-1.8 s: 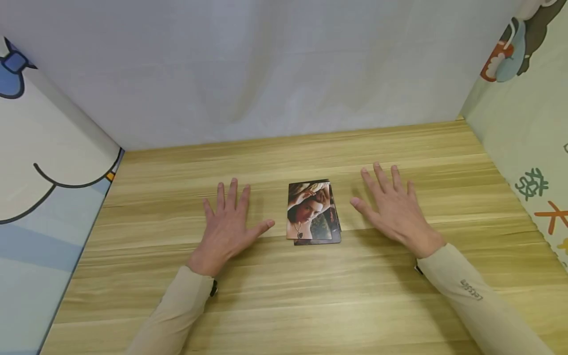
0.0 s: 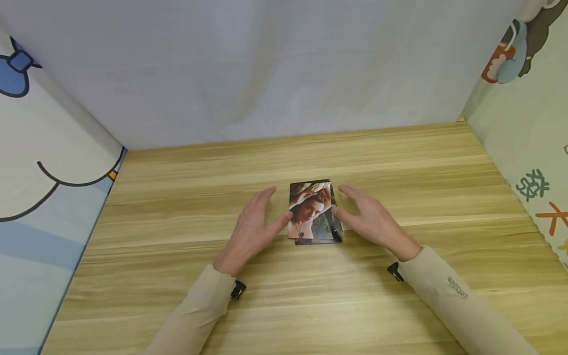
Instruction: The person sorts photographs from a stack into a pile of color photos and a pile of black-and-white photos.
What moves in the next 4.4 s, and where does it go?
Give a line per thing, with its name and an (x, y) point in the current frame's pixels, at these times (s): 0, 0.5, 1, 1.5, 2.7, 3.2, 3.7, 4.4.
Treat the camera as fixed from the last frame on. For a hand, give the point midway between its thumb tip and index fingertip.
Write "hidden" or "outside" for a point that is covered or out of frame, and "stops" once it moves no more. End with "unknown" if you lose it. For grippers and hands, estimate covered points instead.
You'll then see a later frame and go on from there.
color close-up portrait photo: (311, 210) (311, 210) (311, 210) (309, 211) (308, 203) (312, 207) (308, 206) (291, 207)
left hand: (279, 198) (283, 198) (284, 200) (286, 202) (281, 200) (283, 207) (279, 206) (263, 207)
right hand: (331, 194) (327, 196) (324, 198) (321, 202) (323, 195) (329, 200) (325, 201) (310, 202)

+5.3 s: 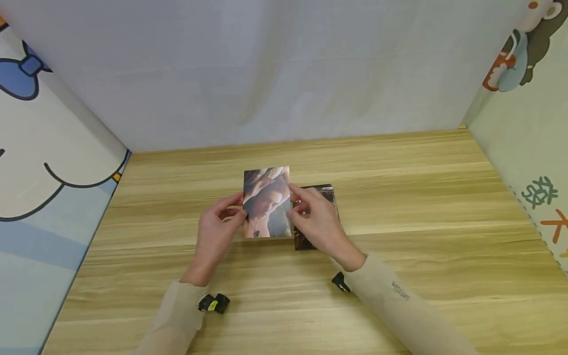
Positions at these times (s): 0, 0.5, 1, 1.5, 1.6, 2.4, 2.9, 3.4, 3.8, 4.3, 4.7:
color close-up portrait photo: (267, 202) (261, 207) (259, 210) (256, 213) stops
left hand: (243, 201) (240, 207) (239, 212) (238, 216) (238, 216) (241, 209) (253, 206) (269, 205) (280, 207) (294, 209) (298, 209)
right hand: (285, 198) (279, 201) (275, 209) (270, 215) (269, 215) (270, 213) (283, 210) (303, 206) (315, 207) (328, 207) (331, 206)

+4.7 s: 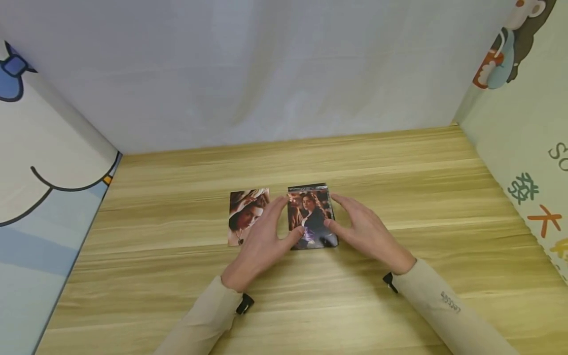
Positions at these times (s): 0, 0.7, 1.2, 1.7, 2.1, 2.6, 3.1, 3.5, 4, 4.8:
color photo of woman in dark jacket: (311, 219) (311, 219) (310, 219) (310, 219) (310, 219) (311, 219) (311, 218) (312, 217) (313, 213) (312, 206)

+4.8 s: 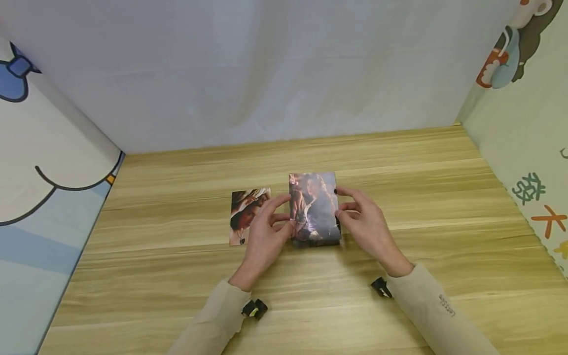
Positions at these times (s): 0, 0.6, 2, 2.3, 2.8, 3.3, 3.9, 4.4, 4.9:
color photo of woman in dark jacket: (314, 206) (311, 200) (285, 197) (277, 198) (269, 200) (257, 201) (249, 203) (247, 205) (248, 208)
left hand: (289, 208) (285, 204) (258, 202) (251, 204) (242, 205) (233, 207) (226, 208) stops
right hand: (330, 199) (328, 194) (304, 192) (297, 192) (287, 193) (277, 195) (269, 197) (267, 199) (265, 204)

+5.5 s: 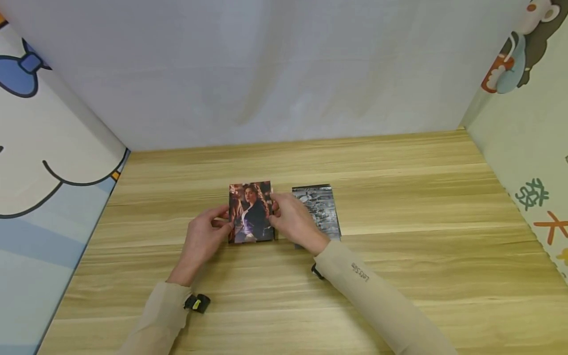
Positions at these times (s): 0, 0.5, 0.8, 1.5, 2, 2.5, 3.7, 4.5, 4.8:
left hand: (229, 212) (231, 214) (231, 214) (231, 212) (232, 205) (239, 204) (274, 208) (291, 213) (294, 212)
right hand: (268, 205) (268, 207) (268, 207) (268, 207) (276, 202) (287, 199) (319, 202) (330, 204) (330, 204)

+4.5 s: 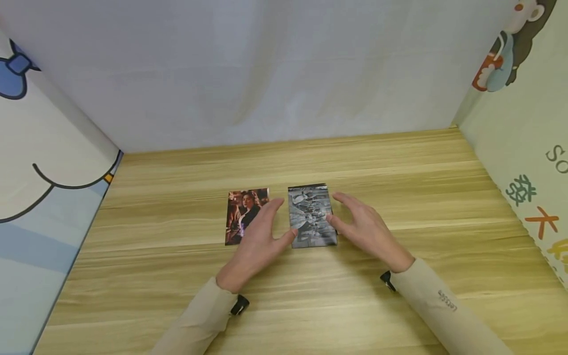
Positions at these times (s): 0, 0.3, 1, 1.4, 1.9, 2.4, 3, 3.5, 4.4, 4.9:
black-and-white group photo: (311, 217) (311, 217) (311, 217) (312, 217) (312, 217) (311, 216) (312, 213) (312, 209) (320, 204) (329, 200)
left hand: (286, 212) (290, 212) (292, 213) (292, 214) (294, 215) (294, 216) (291, 212) (290, 210) (293, 206) (302, 204)
right hand: (325, 203) (326, 203) (323, 206) (322, 207) (321, 207) (322, 207) (324, 203) (326, 202) (337, 196) (347, 193)

